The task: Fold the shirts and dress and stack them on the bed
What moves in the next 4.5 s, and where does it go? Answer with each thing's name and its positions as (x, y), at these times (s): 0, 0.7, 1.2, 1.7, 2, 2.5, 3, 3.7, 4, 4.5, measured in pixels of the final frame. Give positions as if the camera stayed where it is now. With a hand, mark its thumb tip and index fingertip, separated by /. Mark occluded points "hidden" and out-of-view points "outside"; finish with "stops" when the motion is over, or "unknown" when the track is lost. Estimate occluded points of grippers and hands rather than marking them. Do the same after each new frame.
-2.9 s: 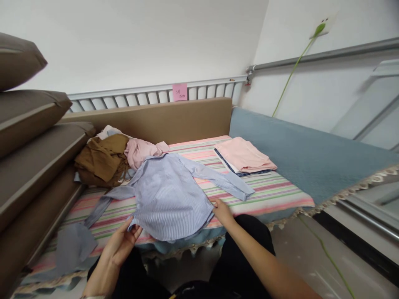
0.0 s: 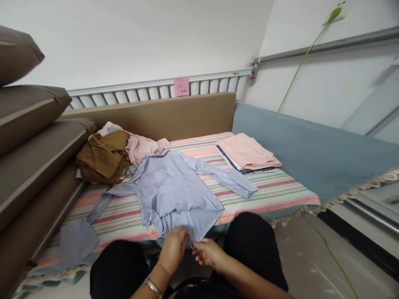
light blue striped shirt: (175, 191) (175, 193) (175, 200) (176, 203) (175, 196) (175, 196) (175, 196) (175, 196) (175, 196) (170, 192)
left hand: (186, 236)/(189, 239) (149, 220)/(150, 220) (140, 255)/(144, 251) (140, 263)/(146, 255) (156, 210)/(156, 200) (151, 188)/(150, 183) (145, 173)/(142, 168) (152, 176)/(148, 171) (150, 175)/(147, 170) (186, 194)/(185, 185)
right hand: (191, 242)/(192, 246) (216, 207)/(214, 208) (221, 211)/(219, 213) (227, 205)/(222, 208) (196, 203)/(193, 192) (192, 189)/(191, 185) (178, 176)/(179, 170) (175, 169)/(176, 164) (194, 168)/(192, 162) (243, 182)/(240, 174)

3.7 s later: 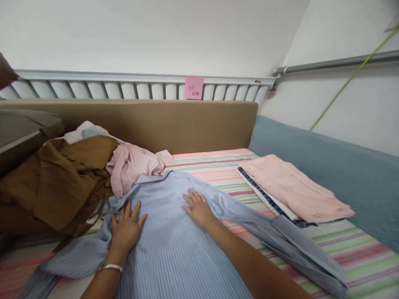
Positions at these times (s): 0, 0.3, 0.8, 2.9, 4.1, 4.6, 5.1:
light blue striped shirt: (171, 237) (171, 237) (169, 232) (162, 249) (140, 234) (142, 234) (144, 241)
left hand: (145, 215)/(140, 203) (142, 214)/(138, 202) (209, 269)/(203, 242) (111, 282)/(111, 276) (177, 178)/(174, 179) (178, 169)/(175, 172) (182, 170)/(177, 168)
right hand: (184, 206)/(184, 195) (217, 207)/(211, 195) (306, 247)/(293, 227) outside (204, 269)/(197, 260) unknown

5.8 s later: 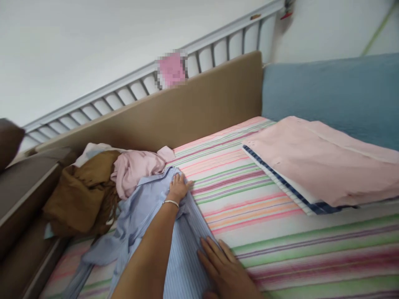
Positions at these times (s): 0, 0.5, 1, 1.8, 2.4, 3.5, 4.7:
light blue striped shirt: (167, 234) (163, 274) (153, 296) outside outside outside outside
left hand: (191, 181)/(183, 173) (122, 297)/(116, 277) outside outside outside outside outside
right hand: (206, 291)/(197, 253) outside/(206, 294) outside unknown

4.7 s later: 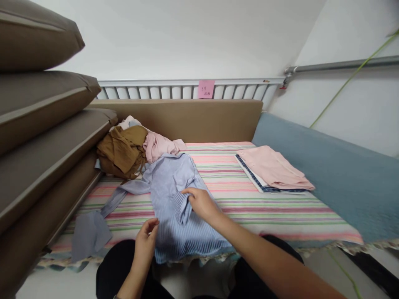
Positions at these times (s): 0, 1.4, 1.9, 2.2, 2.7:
light blue striped shirt: (180, 203) (178, 212) (183, 201) (180, 202) (180, 203)
left hand: (158, 224)/(157, 220) (134, 225)/(131, 226) (166, 194)/(164, 191) (211, 224)/(214, 221) (192, 235)/(192, 229)
right hand: (191, 197)/(180, 192) (188, 181)/(189, 175) (200, 174)/(197, 172) (220, 207)/(210, 209) (216, 217)/(212, 203)

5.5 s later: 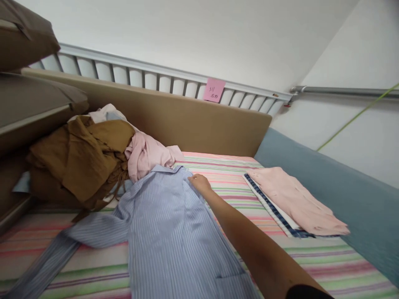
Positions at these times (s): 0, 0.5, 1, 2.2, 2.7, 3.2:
light blue striped shirt: (175, 237) (171, 235) (172, 255) stops
right hand: (188, 179)/(190, 180) (185, 172)/(187, 172) (223, 210)/(220, 207) outside outside/(304, 298) outside

